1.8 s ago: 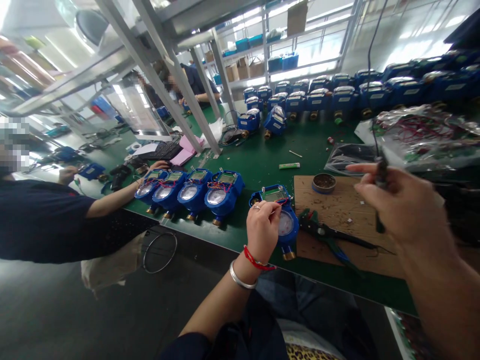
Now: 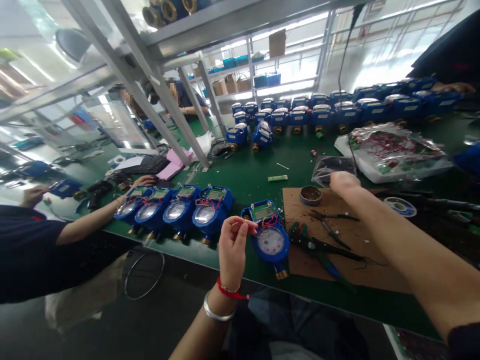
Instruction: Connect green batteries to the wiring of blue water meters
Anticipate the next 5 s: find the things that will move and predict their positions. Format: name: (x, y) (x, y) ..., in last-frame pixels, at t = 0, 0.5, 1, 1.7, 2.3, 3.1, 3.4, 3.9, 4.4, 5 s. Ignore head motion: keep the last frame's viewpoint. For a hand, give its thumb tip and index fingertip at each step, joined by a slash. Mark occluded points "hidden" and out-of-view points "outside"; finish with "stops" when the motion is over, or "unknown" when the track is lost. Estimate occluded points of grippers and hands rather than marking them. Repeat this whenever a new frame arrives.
round metal flux tin: (311, 195) (311, 195) (311, 195) (311, 195) (311, 195) (311, 195) (309, 194) (297, 195) (276, 220) (308, 195)
black heat-shrink tube: hidden (329, 169) (276, 214) (267, 220) (261, 220) (267, 219) hidden hidden hidden hidden
left hand: (247, 224)/(246, 223) (258, 228)/(257, 227) (262, 227)/(262, 229) (262, 227)/(262, 225) (261, 226)/(261, 224) (264, 223)/(266, 223) (261, 222)/(264, 225) (263, 220)/(264, 221) (265, 221)/(266, 226) (259, 225)/(259, 227)
right hand: (324, 180)/(330, 175) (331, 172)/(331, 171) (280, 208)/(279, 203) (272, 216)/(272, 210) (264, 223)/(262, 217) (273, 212)/(271, 215) (303, 199)/(313, 180) (294, 209)/(300, 179) (284, 230)/(272, 206) (304, 201)/(311, 186)

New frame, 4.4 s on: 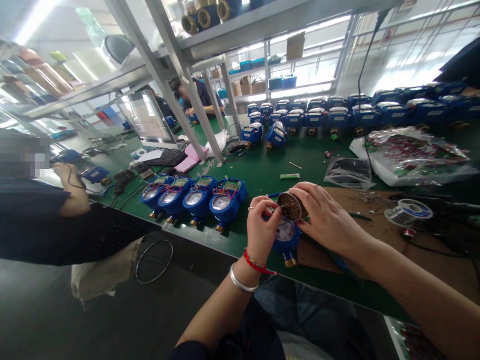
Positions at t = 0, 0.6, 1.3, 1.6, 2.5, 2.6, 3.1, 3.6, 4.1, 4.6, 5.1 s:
round metal flux tin: (290, 207) (321, 192) stops
black soldering iron: (461, 205) (461, 205) (461, 205) (461, 205) (461, 205) (461, 205) (461, 205) (461, 205) outside hidden hidden
red water meter wire: (275, 212) (277, 211) (277, 214) (274, 211) (276, 215) (276, 215) (283, 214) (284, 213) (284, 214) stops
left hand: (280, 207)/(281, 212) (274, 210)/(274, 212) (274, 218)/(277, 218) (271, 215)/(275, 214) (275, 217)/(275, 220) (276, 219)/(276, 222) (278, 219)/(278, 223) (280, 218)/(279, 218) (282, 219)/(280, 218) (283, 219)/(280, 218) (286, 218)/(282, 217)
right hand: (297, 217)/(288, 193) (316, 197)/(325, 183) (288, 218)/(285, 217) (283, 218)/(280, 218) (286, 221)/(280, 216) (289, 222)/(282, 215) (401, 227)/(398, 218) (477, 217)/outside outside outside outside

